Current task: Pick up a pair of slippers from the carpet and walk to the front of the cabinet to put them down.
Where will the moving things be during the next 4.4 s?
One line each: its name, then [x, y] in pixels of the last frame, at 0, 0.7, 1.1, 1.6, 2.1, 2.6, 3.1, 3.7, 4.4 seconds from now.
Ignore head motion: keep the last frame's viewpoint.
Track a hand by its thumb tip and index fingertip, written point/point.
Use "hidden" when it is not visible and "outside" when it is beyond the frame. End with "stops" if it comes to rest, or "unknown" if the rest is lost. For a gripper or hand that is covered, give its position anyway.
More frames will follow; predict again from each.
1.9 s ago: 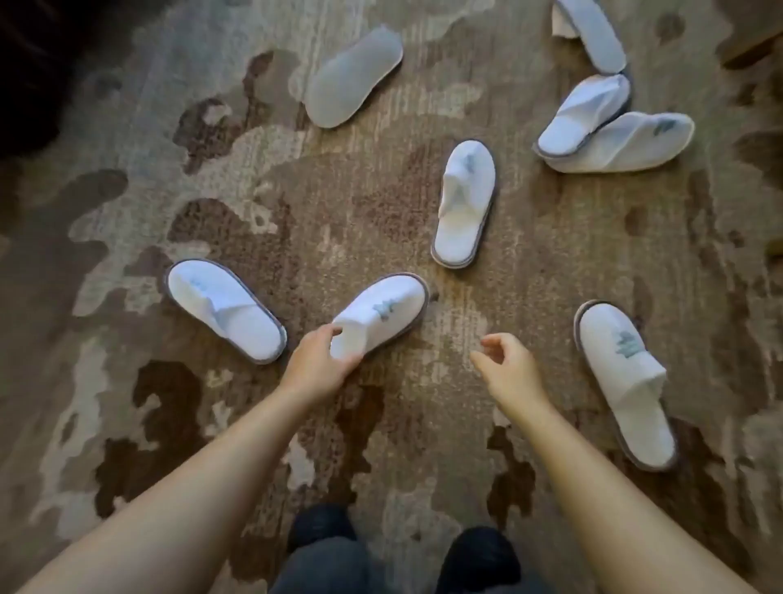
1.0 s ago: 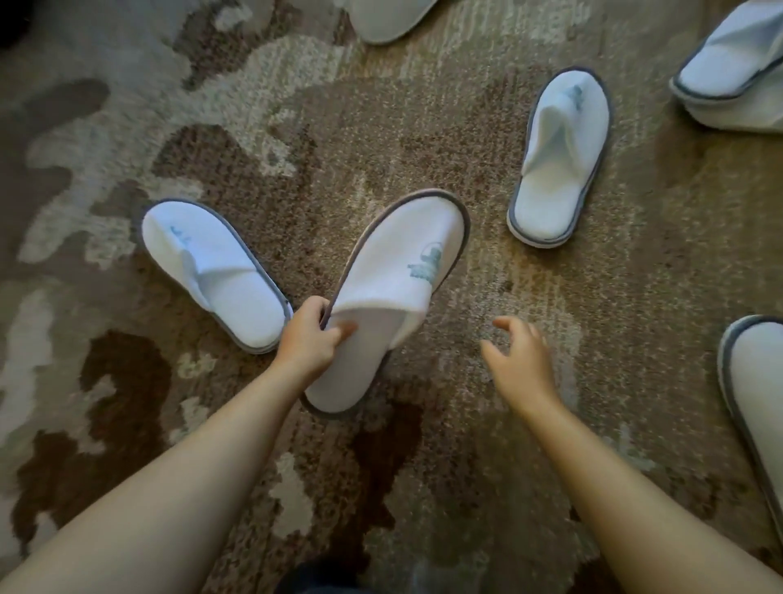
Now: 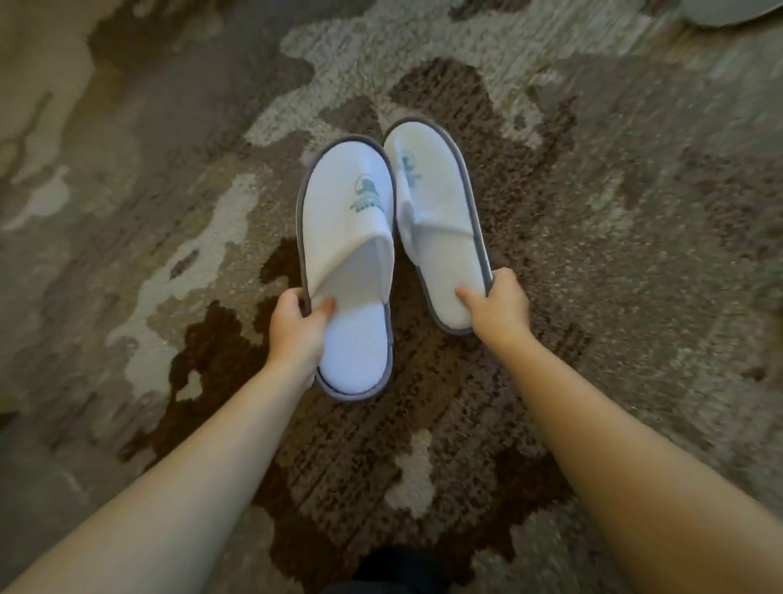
white slipper with gray trim: [347, 263] hidden hidden hidden hidden hidden hidden outside outside
white slipper with gray trim: [437, 223] hidden hidden hidden hidden hidden hidden outside hidden

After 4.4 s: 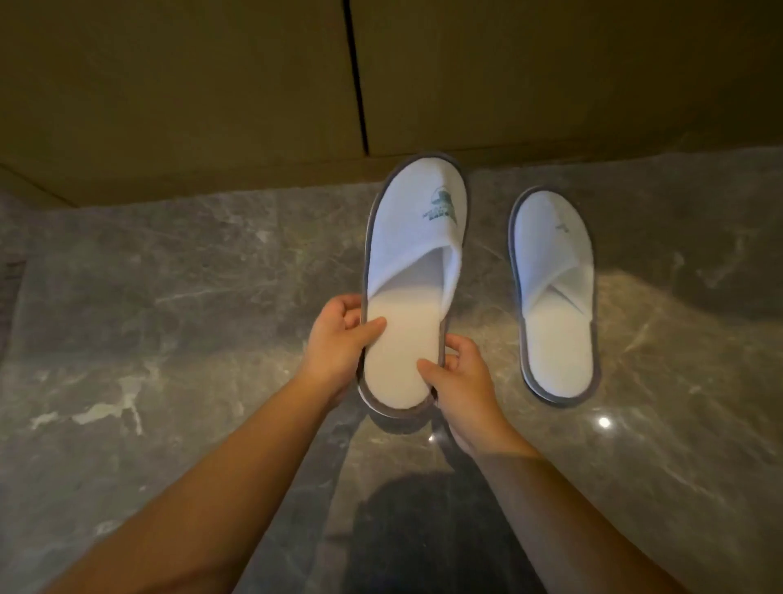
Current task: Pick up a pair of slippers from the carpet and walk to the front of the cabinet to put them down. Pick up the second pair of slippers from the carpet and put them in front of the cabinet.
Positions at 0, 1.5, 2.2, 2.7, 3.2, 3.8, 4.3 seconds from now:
white slipper with gray trim: [414, 282] [316, 274] [319, 273] [318, 275] [318, 274] hidden hidden
white slipper with gray trim: [554, 294] [539, 278] [425, 264] [402, 264] [403, 265] hidden hidden
left hand: [383, 318]/[372, 298] [352, 373]/[333, 308] [353, 376]/[334, 311] [348, 381]/[331, 312] [350, 382]/[331, 314] unknown
right hand: [413, 355]/[431, 333] [503, 364]/[545, 320] [411, 347]/[442, 297] [396, 349]/[426, 300] [396, 343]/[430, 297] unknown

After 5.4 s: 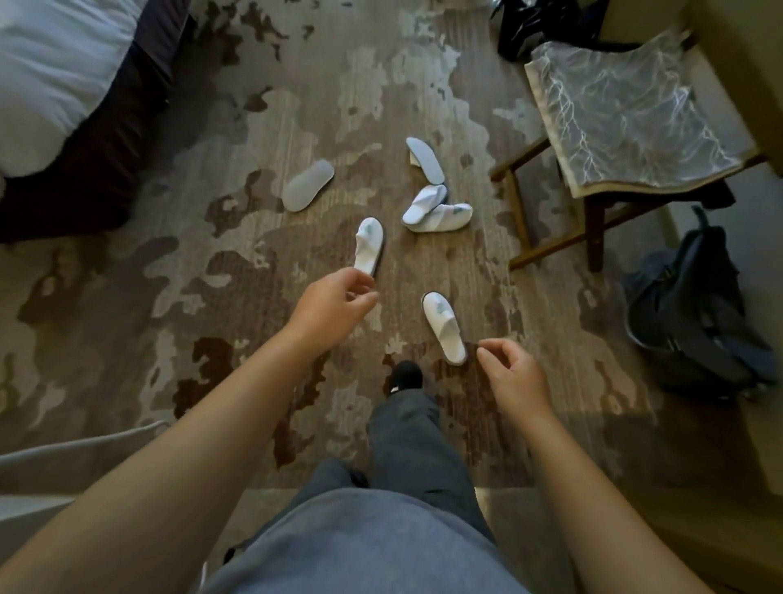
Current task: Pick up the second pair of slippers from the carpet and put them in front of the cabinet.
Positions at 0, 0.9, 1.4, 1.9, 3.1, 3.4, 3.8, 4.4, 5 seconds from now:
white slipper with gray trim: [367, 247] [367, 247] [366, 246] [408, 257] [419, 171] [468, 97] [585, 148] outside hidden
white slipper with gray trim: [444, 327] [444, 327] [444, 327] [444, 327] [448, 212] [504, 155] [582, 265] outside hidden
left hand: [377, 287]/[375, 277] [363, 267]/[355, 263] [369, 273]/[353, 267] [394, 278]/[389, 272] [398, 196]/[392, 190] [434, 134]/[429, 124] [506, 173]/[509, 158] outside unknown
right hand: [478, 346]/[473, 339] [392, 273]/[396, 271] [392, 291]/[401, 284] [429, 299]/[441, 291] [451, 204]/[467, 201] [511, 140]/[535, 141] [608, 239]/[645, 261] unknown

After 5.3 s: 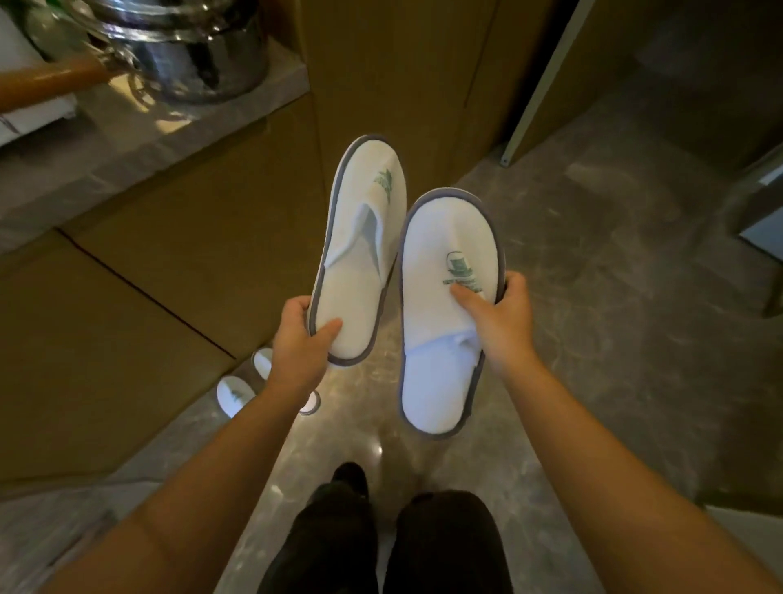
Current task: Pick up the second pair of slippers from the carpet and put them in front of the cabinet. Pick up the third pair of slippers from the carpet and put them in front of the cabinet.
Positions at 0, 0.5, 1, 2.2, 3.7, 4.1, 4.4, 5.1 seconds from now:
white slipper with gray trim: [358, 250] [346, 260] [351, 316] [387, 339] [381, 290] stops
white slipper with gray trim: [449, 310] [413, 266] [395, 316] [368, 334] [349, 333] [357, 321] [360, 317] [356, 314]
left hand: [336, 313]/[319, 299] [345, 294]/[336, 293] [351, 339]/[346, 340] [369, 342]/[362, 340] [355, 340]/[345, 339] [364, 325]/[349, 325] [380, 337]/[354, 322] [381, 342]/[361, 325]
right hand: [450, 277]/[482, 270] [405, 247]/[419, 240] [388, 303]/[398, 296] [365, 319]/[369, 314] [393, 316]/[393, 301] [392, 318]/[394, 301] [393, 321]/[395, 304] [389, 311]/[392, 299]

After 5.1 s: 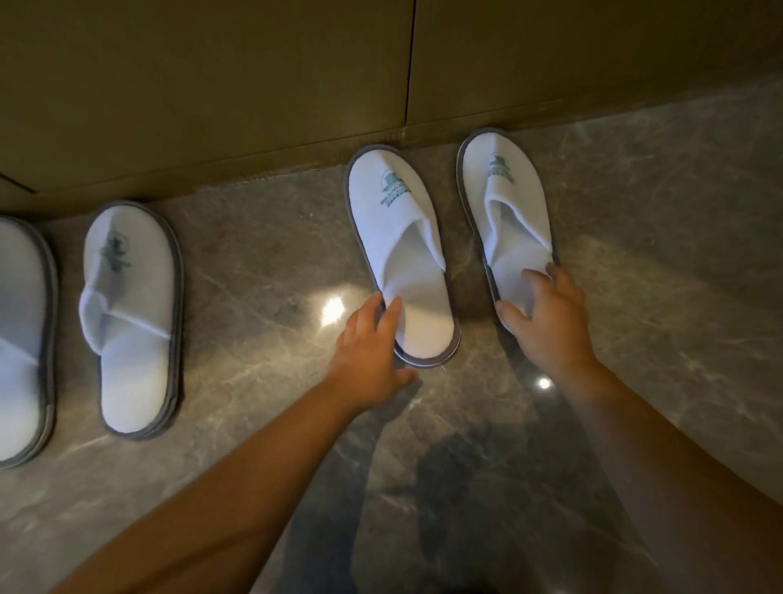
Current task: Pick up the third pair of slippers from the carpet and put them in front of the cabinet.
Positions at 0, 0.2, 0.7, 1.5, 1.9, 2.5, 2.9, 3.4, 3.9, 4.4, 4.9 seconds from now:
white slipper with gray trim: [508, 227] [493, 193] stops
white slipper with gray trim: [401, 254] [392, 221] stops
left hand: [419, 369]/[396, 290] [358, 373]/[341, 317] unknown
right hand: [497, 299]/[524, 270] [474, 324]/[479, 295] unknown

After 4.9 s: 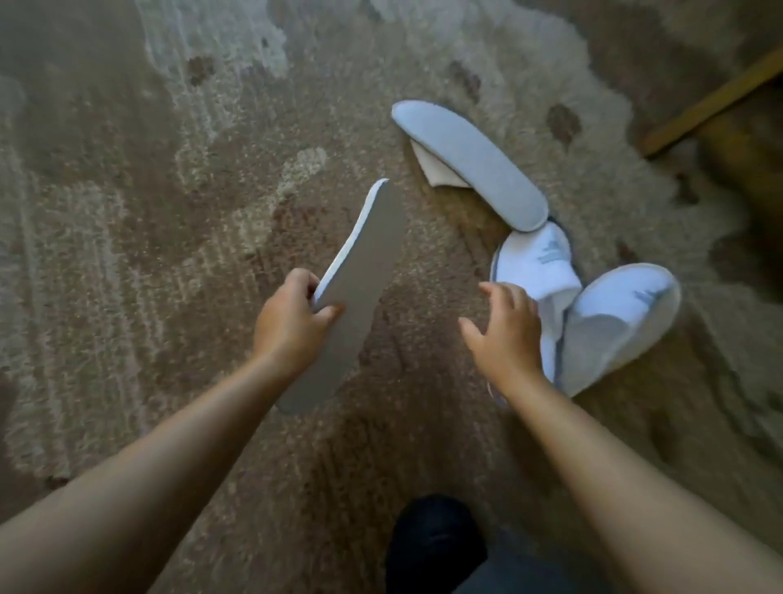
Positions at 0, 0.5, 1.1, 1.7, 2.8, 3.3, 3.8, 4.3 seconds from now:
white slipper with textured sole: [346, 294] [424, 303] hidden hidden hidden hidden hidden hidden
white slipper with gray trim: [536, 288] [531, 311] outside hidden hidden hidden hidden hidden
left hand: [341, 301]/[322, 297] [419, 301]/[403, 296] unknown
right hand: [461, 315]/[479, 283] [512, 360]/[553, 360] unknown

